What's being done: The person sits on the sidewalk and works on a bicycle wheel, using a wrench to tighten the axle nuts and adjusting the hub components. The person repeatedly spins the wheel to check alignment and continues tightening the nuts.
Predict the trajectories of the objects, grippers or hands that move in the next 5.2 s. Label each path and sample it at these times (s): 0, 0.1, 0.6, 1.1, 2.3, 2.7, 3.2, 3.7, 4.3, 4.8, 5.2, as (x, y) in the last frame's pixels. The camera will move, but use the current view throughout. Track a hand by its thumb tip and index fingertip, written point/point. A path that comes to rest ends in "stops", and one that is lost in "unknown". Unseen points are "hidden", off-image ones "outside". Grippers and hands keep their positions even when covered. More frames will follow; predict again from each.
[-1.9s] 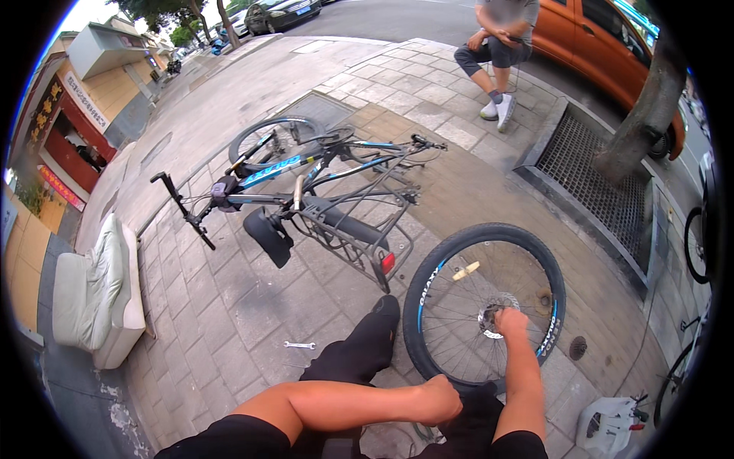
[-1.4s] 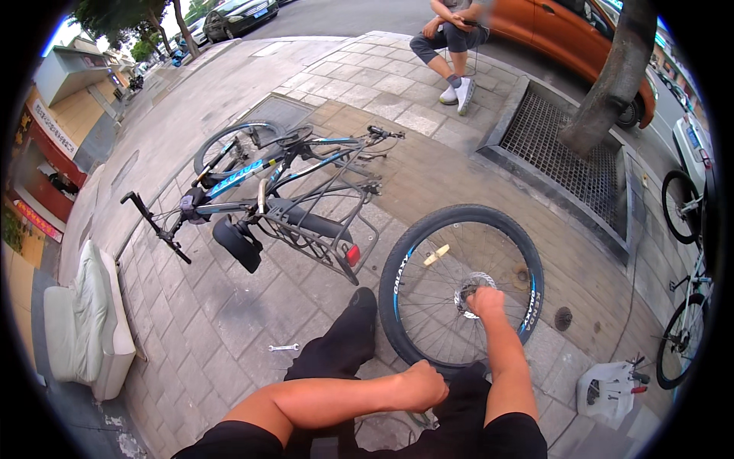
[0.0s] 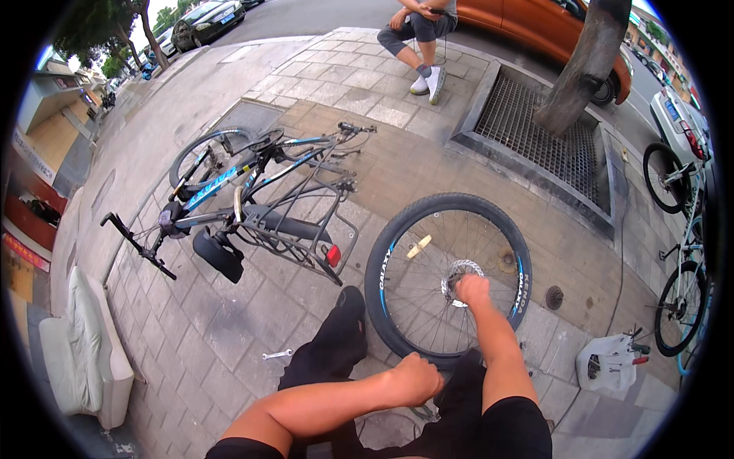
bicycle wheel with black tire and yellow reflector: (450, 279) (449, 278) (450, 279) (448, 279) (470, 277) (494, 290) (457, 333) (440, 330) (420, 320) (418, 317) (417, 314)
left hand: (425, 389)/(421, 383) (426, 388)/(422, 382) (424, 388)/(424, 381) (424, 388)/(423, 383) (406, 335)/(399, 322) (420, 308)/(399, 287) (410, 406)/(390, 378) (390, 324)/(395, 330) (417, 314)/(412, 313) (420, 312)/(418, 311) (415, 308)/(414, 306)
right hand: (461, 284)/(467, 283) (461, 284)/(469, 281) (462, 280)/(470, 280) (462, 285)/(468, 278) (495, 265)/(502, 270) (539, 270)/(545, 281) (478, 327)/(470, 336) (472, 340)/(465, 350) (462, 349)/(459, 348) (465, 345)/(465, 342) (470, 344)/(469, 343)

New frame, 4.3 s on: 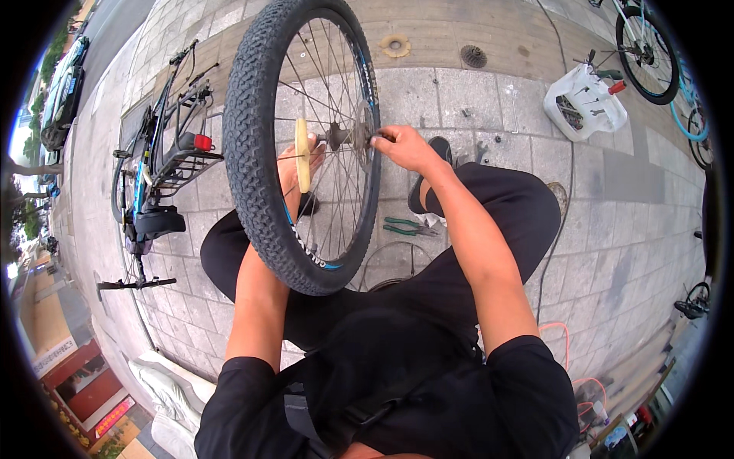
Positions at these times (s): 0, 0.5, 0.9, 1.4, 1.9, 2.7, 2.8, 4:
left hand: (311, 138)/(311, 140) (310, 133)/(313, 136) (306, 134)/(309, 134) (306, 135)/(308, 133) (308, 130)/(313, 130) (310, 131)/(314, 126) (310, 132)/(314, 126) (318, 130)/(322, 134)
right hand: (374, 140)/(377, 143) (370, 133)/(374, 132) (373, 130)/(377, 131) (364, 131)/(367, 129) (365, 131)/(372, 132) (370, 136)/(371, 127) (370, 136)/(371, 128) (372, 128)/(381, 139)

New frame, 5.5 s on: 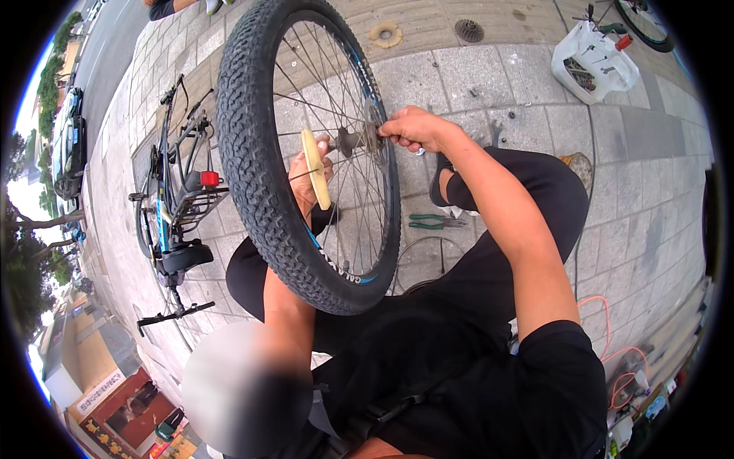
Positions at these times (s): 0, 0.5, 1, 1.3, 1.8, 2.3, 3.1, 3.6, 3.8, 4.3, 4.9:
bicycle wheel with black tire and yellow reflector: (321, 147) (319, 149) (302, 137) (298, 135) (278, 135) (325, 99) (381, 48) (383, 44) (378, 46) (372, 48) (369, 50)
left hand: (323, 140)/(328, 141) (323, 138)/(328, 146) (292, 101)/(309, 134) (311, 116)/(316, 131) (311, 136)/(294, 112) (271, 112)/(276, 96) (291, 96)/(294, 87) stops
right hand: (381, 132)/(390, 137) (381, 132)/(384, 136) (372, 101)/(373, 97) (364, 86)/(366, 78) (348, 76)/(351, 71) (345, 69)/(346, 67) (368, 55)/(370, 56) (383, 44)/(383, 41) (381, 48)/(380, 45) (365, 53)/(363, 54) (366, 52)/(363, 55)

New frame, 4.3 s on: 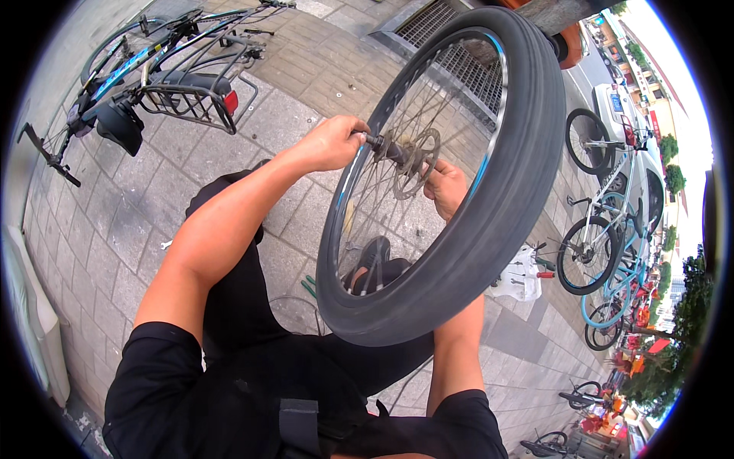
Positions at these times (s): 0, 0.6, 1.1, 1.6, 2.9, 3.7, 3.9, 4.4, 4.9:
bicycle wheel with black tire and yellow reflector: (431, 170) (430, 170) (429, 169) (427, 170) (426, 170) (424, 169) (411, 165) (330, 181) (319, 173)
right hand: (421, 165)/(417, 163) (421, 165)/(417, 163) (419, 167)/(415, 163) (421, 167)/(419, 168) (418, 165)/(414, 163) (417, 164)/(413, 163) (409, 163)/(401, 161) (371, 195)/(369, 197) (368, 193)/(368, 194)

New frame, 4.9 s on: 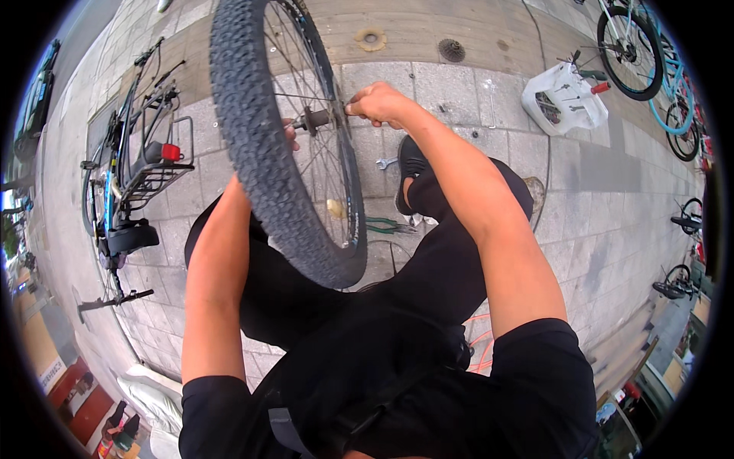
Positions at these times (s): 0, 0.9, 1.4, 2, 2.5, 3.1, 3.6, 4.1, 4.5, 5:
bicycle wheel with black tire and yellow reflector: (296, 129) (302, 125) (249, 124) (242, 136) (254, 127) (254, 106) (240, 144) (279, 146) (307, 191) (302, 149)
small metal axle nut: hidden hidden hidden hidden hidden (412, 75) (381, 49) (383, 111) (373, 144) (368, 144)
left hand: (289, 127)/(294, 126) (262, 100)/(223, 85) (148, 119)/(139, 116) (139, 143)/(117, 144) (275, 178)/(270, 155) (238, 156)/(231, 129) (137, 167)/(147, 174) (231, 174)/(197, 145) (279, 195)/(220, 162) (258, 153)/(271, 150)
right hand: (348, 111)/(352, 112) (359, 98)/(371, 105) (441, 73)/(436, 74) (466, 51)/(466, 58) (442, 84)/(446, 78) (412, 75)/(409, 77) (394, 50)/(378, 44) (377, 121)/(377, 117) (377, 151)/(375, 142) (374, 151)/(373, 143)

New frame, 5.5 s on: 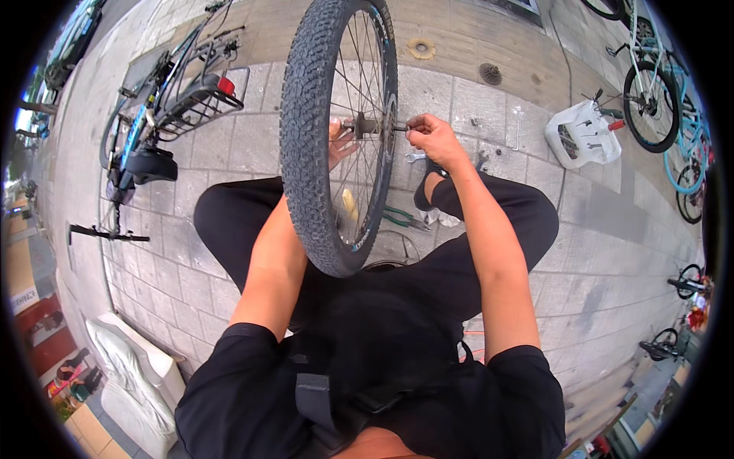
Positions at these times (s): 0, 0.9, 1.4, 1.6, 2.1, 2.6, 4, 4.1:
bicycle wheel with black tire and yellow reflector: (342, 131) (356, 132) (347, 131) (345, 129) (349, 127) (406, 123) (414, 124) (415, 123)
left hand: (337, 120)/(347, 123) (341, 122)/(346, 125) (338, 120)/(342, 122) (336, 121)/(339, 123) (342, 120)/(343, 121) (365, 119)/(370, 116) (364, 117)/(365, 120) (364, 118)/(365, 120)
right hand: (409, 134)/(409, 126) (412, 123)/(411, 138) (420, 119)/(413, 129) (411, 129)/(413, 137) (423, 121)/(421, 136) (439, 115)/(432, 131) (438, 127)/(429, 128) (438, 128)/(427, 129)

